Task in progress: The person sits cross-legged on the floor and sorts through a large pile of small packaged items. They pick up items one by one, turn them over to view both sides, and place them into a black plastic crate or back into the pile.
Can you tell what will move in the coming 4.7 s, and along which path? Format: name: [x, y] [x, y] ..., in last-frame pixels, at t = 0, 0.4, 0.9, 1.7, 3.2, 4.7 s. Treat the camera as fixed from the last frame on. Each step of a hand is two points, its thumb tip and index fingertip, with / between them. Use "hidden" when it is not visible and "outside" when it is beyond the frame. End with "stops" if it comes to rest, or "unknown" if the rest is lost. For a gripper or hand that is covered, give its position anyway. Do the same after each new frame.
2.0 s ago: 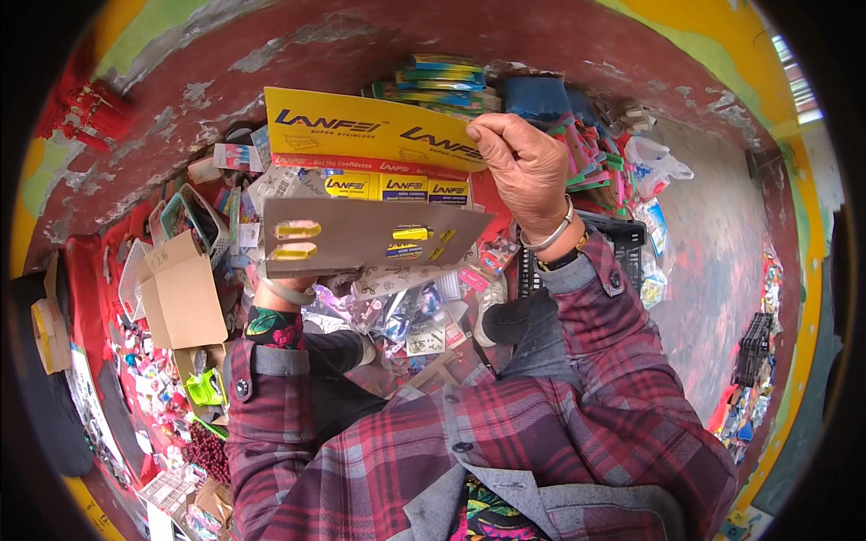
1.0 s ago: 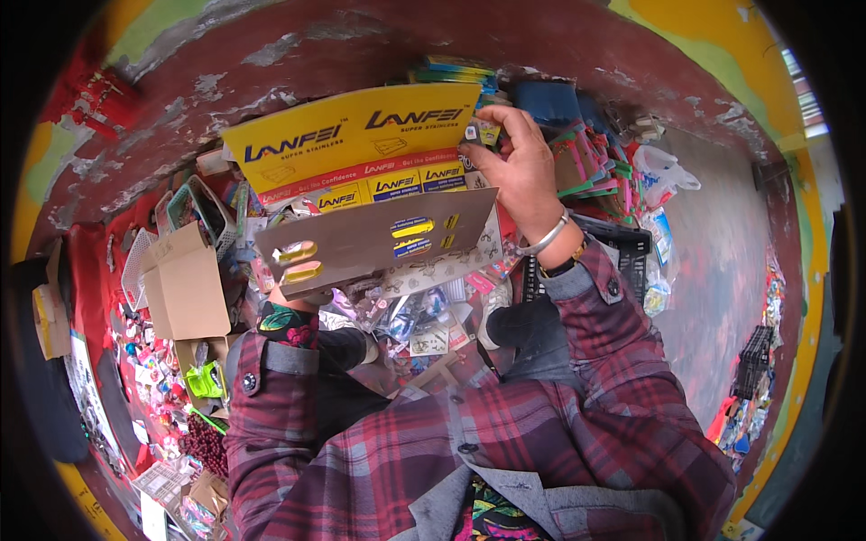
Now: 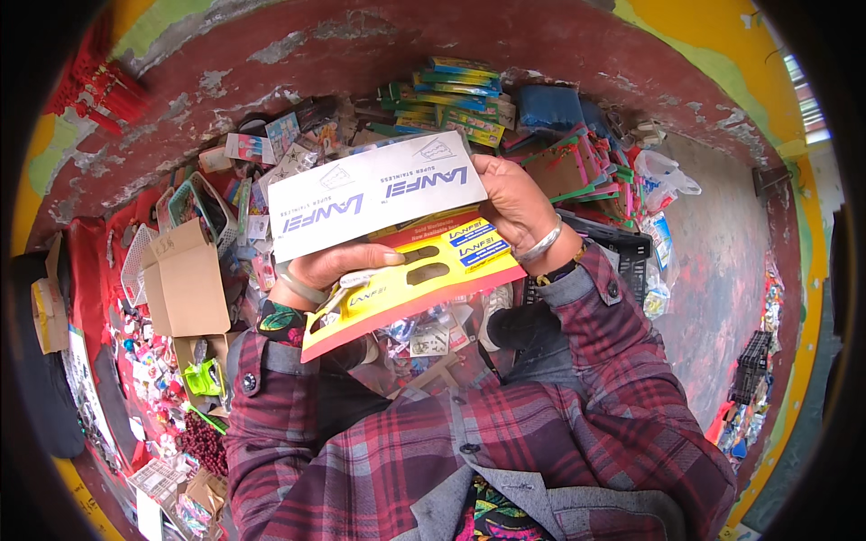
yellow Lanfei razor blade display card: [388, 227] [395, 238] [396, 245] [385, 230] [374, 214] [524, 127]
white butterfly tattoo sticker sheet: [448, 257] [469, 262] [498, 268] [494, 245] [437, 276] [379, 232]
left hand: [397, 255]/[393, 209] [404, 261]/[397, 206] [411, 295]/[426, 256] [375, 209]/[391, 209] [348, 247]/[349, 219] [368, 225]/[375, 236]
right hand: [455, 179]/[439, 165] [452, 174]/[443, 155] [450, 163]/[458, 183] [456, 164]/[445, 163] [458, 177]/[442, 149] [523, 156]/[524, 153]

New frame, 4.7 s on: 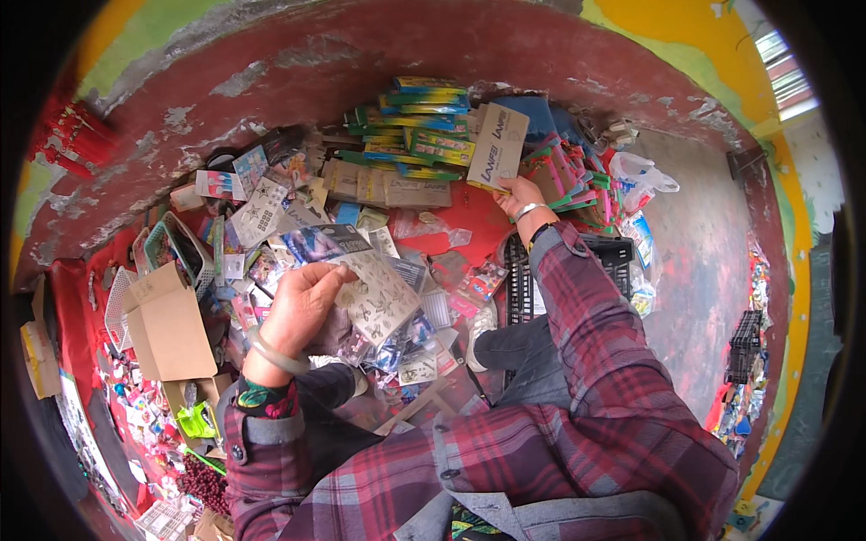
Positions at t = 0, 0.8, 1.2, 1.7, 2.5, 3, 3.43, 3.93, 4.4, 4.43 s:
yellow Lanfei razor blade display card: [497, 146] [482, 120] stops
white butterfly tattoo sticker sheet: [355, 277] [348, 288] [342, 288] [329, 271] [315, 248] [322, 235] [328, 222] [280, 240] [299, 234] [300, 234]
pink cartoon sticker packet: [480, 283] [480, 283] [472, 276] [420, 238] [365, 294] [336, 292] [251, 243] [206, 243] [230, 229] [231, 229]
mauve cloth rag: [329, 331] [336, 345] [333, 341] [324, 314] [328, 318] [334, 328] [275, 298] [244, 318] [253, 311] [254, 312]
left hand: [343, 272]/[351, 281] [348, 290]/[348, 294] [343, 289]/[344, 292] [334, 264]/[329, 260] [337, 269]/[342, 272] [365, 284]/[370, 282] [248, 233]/[262, 232] [211, 258]/[217, 248] [229, 255]/[234, 245] [230, 254]/[235, 244]
right hand: [497, 175]/[498, 171] [497, 287]/[497, 284] [484, 294]/[485, 292] [449, 216]/[456, 218] [404, 243]/[384, 226] [394, 250]/[384, 228] [433, 193]/[424, 188] [403, 265]/[418, 239] [388, 281]/[390, 279] [387, 285]/[390, 282]

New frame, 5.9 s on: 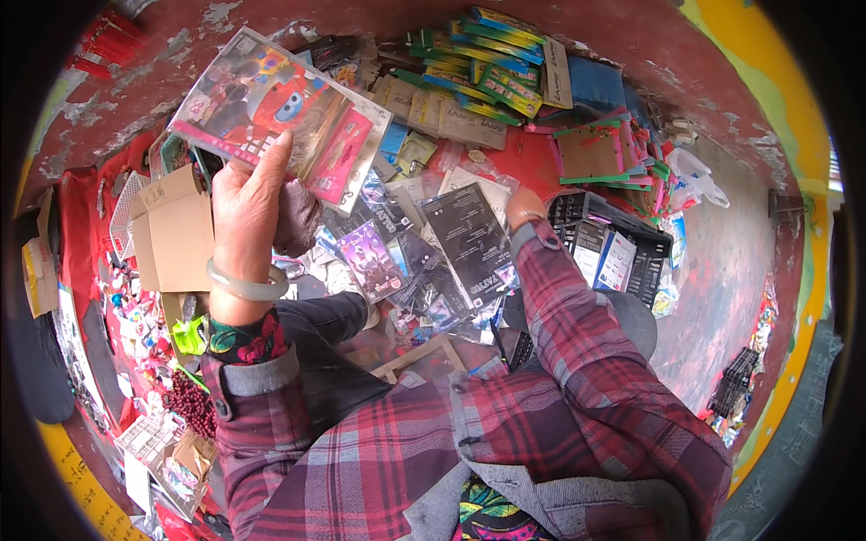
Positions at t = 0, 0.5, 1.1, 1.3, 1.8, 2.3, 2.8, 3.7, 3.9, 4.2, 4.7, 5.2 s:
white butterfly tattoo sticker sheet: [368, 135] [358, 121] [380, 148] hidden hidden hidden hidden hidden hidden hidden hidden hidden
pink cartoon sticker packet: [277, 115] [268, 102] [289, 129] [350, 159] [500, 270] stops
mauve cloth rag: [296, 219] [288, 219] [311, 219] [337, 237] [391, 235] [392, 263] [383, 231] [398, 241] [400, 265] [406, 262] [422, 248] [416, 250]
black tattoo sticker packet: [470, 243] [511, 328] stops
black pen with round clear top: hidden hidden [471, 197] [491, 166] [477, 165] [490, 181] [435, 176] [408, 153] [420, 164] [411, 153] [409, 148] [429, 148]
silver pen tip with refill: hidden hidden hidden [515, 219] [530, 202] [562, 188] [498, 188] [456, 203] [455, 236] [450, 219] [459, 200] [459, 215]
left hand: [281, 139]/[290, 128] [270, 150]/[282, 156] [305, 140]/[311, 145] [355, 172]/[353, 181] [417, 176]/[419, 141] [425, 207]/[436, 153] [365, 137]/[387, 151] [398, 144]/[424, 144] [426, 175]/[452, 148] [419, 160]/[439, 159] [418, 152]/[434, 149] [437, 168]/[447, 172]
right hand: [507, 201]/[508, 201] [417, 176]/[420, 172] [492, 212]/[496, 219] [514, 205]/[512, 209] [520, 208]/[527, 192] [541, 194]/[558, 174] [492, 199]/[494, 173] [470, 189]/[434, 220] [470, 220]/[432, 245] [455, 225]/[440, 246] [451, 209]/[468, 209] [459, 217]/[461, 209]

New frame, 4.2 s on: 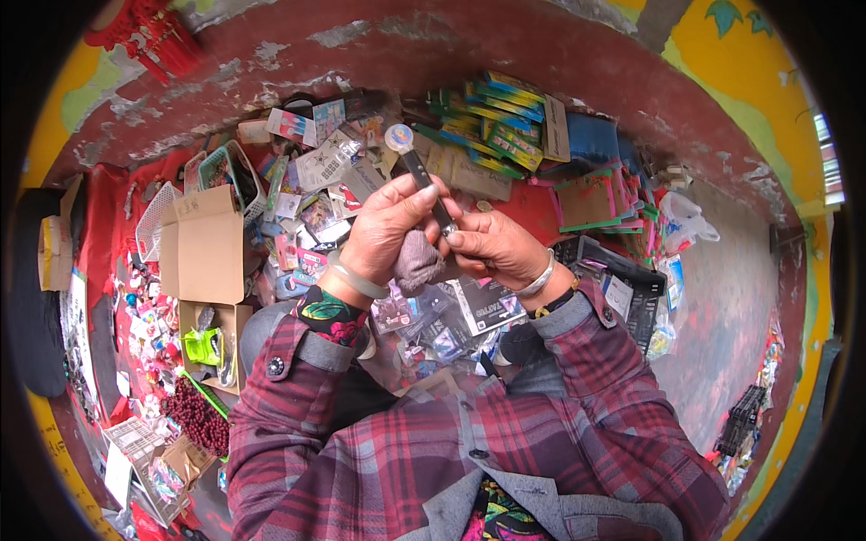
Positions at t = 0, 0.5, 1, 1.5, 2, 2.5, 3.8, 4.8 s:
mauve cloth rag: [417, 262] [429, 255] [425, 258] [433, 286] [416, 298] [435, 244] [433, 287] [433, 281]
black pen with round clear top: [424, 183] [422, 181] [436, 181] [471, 229] [485, 229] [435, 170] [457, 226] [455, 225]
silver pen tip with refill: [451, 231] [458, 221] [458, 234] [458, 246] [458, 257] [400, 138] [479, 197] [533, 195]
left hand: [429, 187]/[443, 187] [428, 182]/[440, 182] [442, 196]/[449, 200] [470, 251]/[459, 238] [464, 272]/[472, 241] [428, 179]/[443, 167] [464, 241]/[452, 223] [459, 239]/[469, 235]
right hand: [454, 235]/[443, 254] [452, 229]/[466, 231] [458, 234]/[460, 231] [491, 193]/[503, 217] [512, 176]/[513, 204] [489, 200]/[464, 216] [485, 188]/[477, 211] [540, 181]/[536, 203]

